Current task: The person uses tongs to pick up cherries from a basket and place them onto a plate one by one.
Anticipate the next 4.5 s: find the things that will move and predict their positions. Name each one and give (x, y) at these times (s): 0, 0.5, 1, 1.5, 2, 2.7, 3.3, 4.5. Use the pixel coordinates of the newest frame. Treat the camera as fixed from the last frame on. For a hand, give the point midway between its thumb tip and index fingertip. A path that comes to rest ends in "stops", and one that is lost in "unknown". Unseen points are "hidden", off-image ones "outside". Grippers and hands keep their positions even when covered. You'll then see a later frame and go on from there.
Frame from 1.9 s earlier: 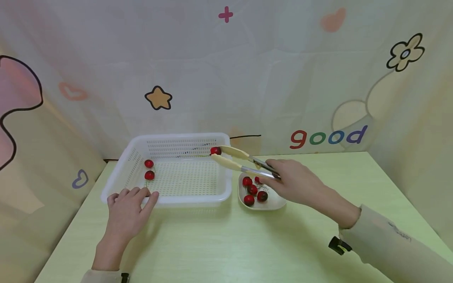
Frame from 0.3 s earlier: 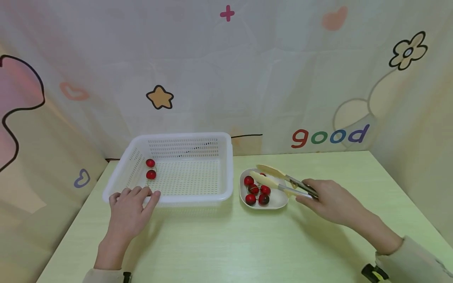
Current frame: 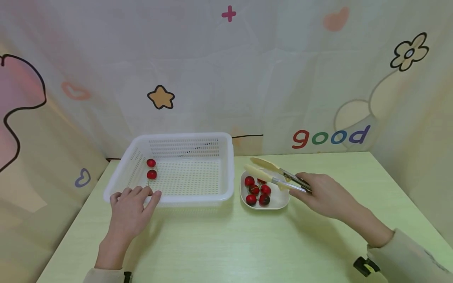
yellow-tipped metal tongs: (277, 176) (259, 165) (227, 165) (200, 166) (185, 166) (176, 172) (172, 173) (171, 172)
right hand: (290, 186) (274, 177) (247, 176) (220, 172) (206, 172) (195, 177) (190, 179) (190, 178)

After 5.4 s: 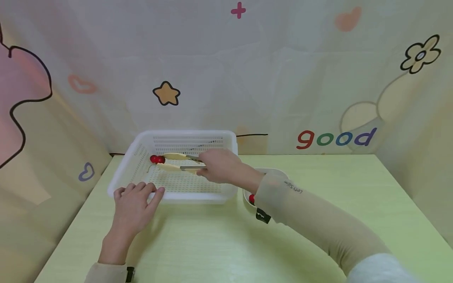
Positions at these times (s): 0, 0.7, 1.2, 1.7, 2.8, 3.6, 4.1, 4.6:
yellow-tipped metal tongs: (184, 163) (212, 158) (231, 155) (258, 162) (300, 188) (297, 184) (278, 169) (256, 160)
red cherry: (161, 160) (183, 152) (200, 145) (225, 149) (271, 172) (275, 184) stops
right hand: (204, 170) (233, 167) (252, 168) (276, 175) (316, 201) (310, 194) (292, 181) (272, 172)

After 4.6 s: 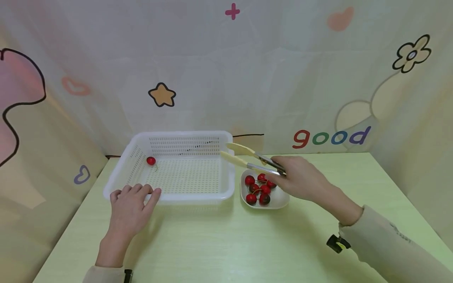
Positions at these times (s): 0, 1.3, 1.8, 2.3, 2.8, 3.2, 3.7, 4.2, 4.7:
yellow-tipped metal tongs: (252, 160) (197, 156) (184, 158) (174, 159) (169, 162) (168, 163) (169, 163) (171, 161) (179, 161)
right hand: (268, 172) (213, 163) (203, 166) (192, 167) (186, 170) (184, 170) (185, 170) (189, 169) (198, 168)

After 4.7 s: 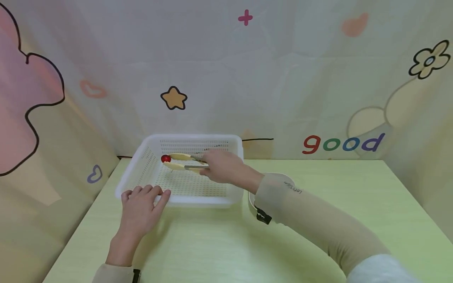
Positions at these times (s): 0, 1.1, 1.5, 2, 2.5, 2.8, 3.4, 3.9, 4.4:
yellow-tipped metal tongs: (188, 163) (233, 158) (256, 161) (285, 174) (307, 188) (311, 192) (313, 197) (315, 192) (321, 190)
red cherry: (166, 159) (203, 146) (225, 147) (254, 155) (278, 167) (283, 172) (282, 183) stops
right hand: (207, 170) (253, 170) (273, 176) (298, 187) (320, 203) (323, 207) (326, 212) (324, 205) (328, 200)

